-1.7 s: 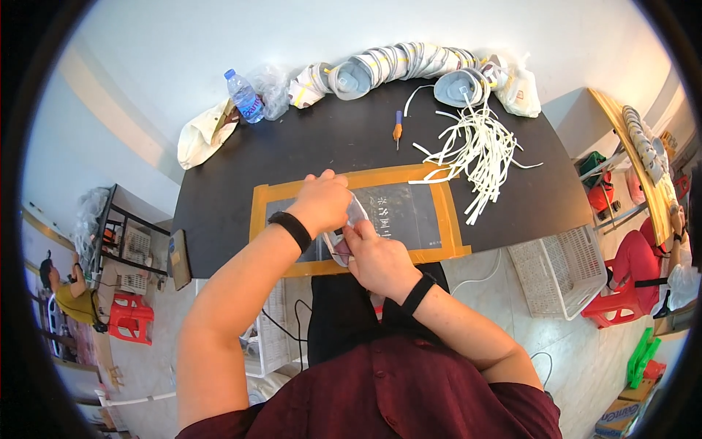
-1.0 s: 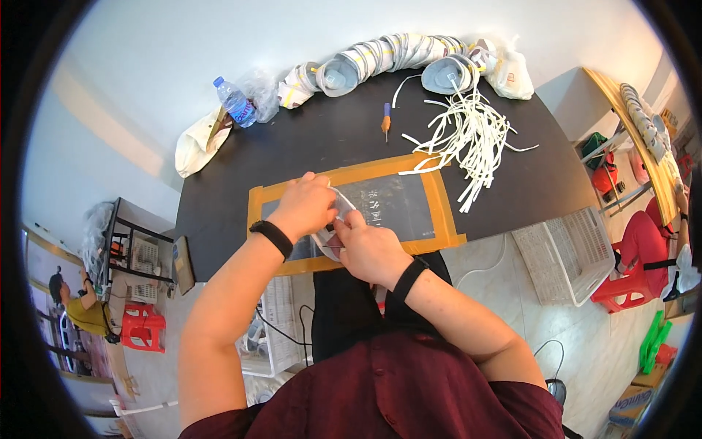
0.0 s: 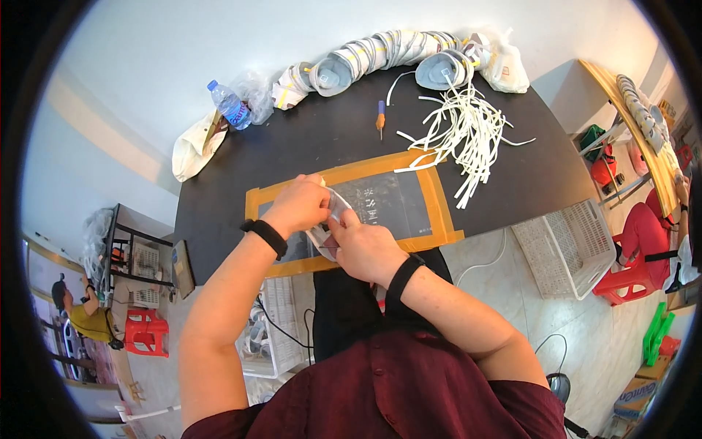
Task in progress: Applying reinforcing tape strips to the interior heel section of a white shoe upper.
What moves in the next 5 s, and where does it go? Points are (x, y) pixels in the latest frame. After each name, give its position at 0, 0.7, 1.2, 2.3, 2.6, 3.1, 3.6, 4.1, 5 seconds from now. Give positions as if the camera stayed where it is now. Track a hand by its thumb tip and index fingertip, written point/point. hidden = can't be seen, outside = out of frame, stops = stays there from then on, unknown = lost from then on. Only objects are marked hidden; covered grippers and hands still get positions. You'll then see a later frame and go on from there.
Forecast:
left hand: (324, 213)/(319, 212) (324, 210)/(320, 209) (327, 212)/(317, 212) (315, 215)/(309, 215) stops
right hand: (337, 245)/(336, 222) (334, 245)/(337, 227) (335, 245)/(338, 229) (333, 244)/(333, 225) (336, 246)/(330, 228) (337, 247)/(329, 226) (335, 247)/(323, 223) (335, 248)/(321, 219) (338, 245)/(324, 225)

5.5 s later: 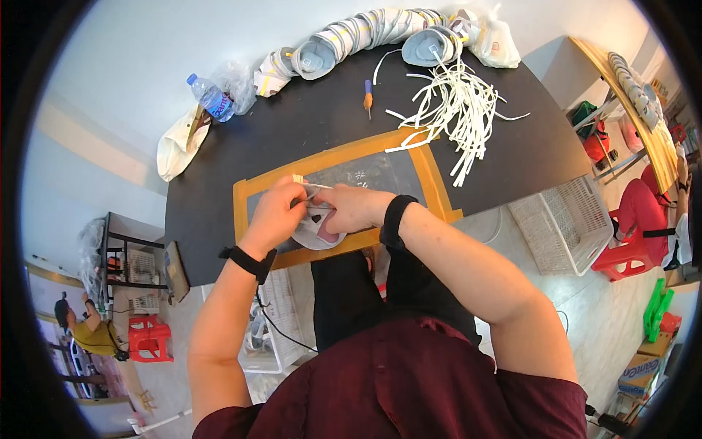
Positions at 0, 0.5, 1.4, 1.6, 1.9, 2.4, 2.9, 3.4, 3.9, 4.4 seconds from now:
left hand: (302, 204)/(300, 202) (304, 204)/(300, 205) (300, 208)/(297, 208) (299, 211)/(297, 211) (300, 211)/(299, 210) (289, 219)/(310, 202) (302, 234)/(302, 222) (306, 231)/(307, 225) (304, 233)/(306, 228) (300, 230)/(300, 225)
right hand: (331, 237)/(318, 203) (332, 232)/(318, 204) (329, 235)/(313, 215) (328, 232)/(313, 215) (327, 233)/(312, 214) (332, 236)/(320, 217) (346, 246)/(330, 229) stops

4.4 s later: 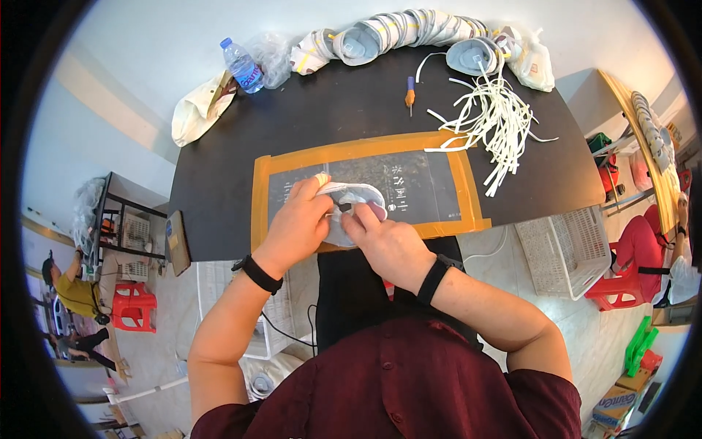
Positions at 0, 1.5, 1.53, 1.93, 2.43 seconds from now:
right hand: (368, 241)/(354, 216) (353, 213)/(346, 197) (353, 214)/(347, 198) (352, 224)/(348, 213) (365, 238)/(362, 231)

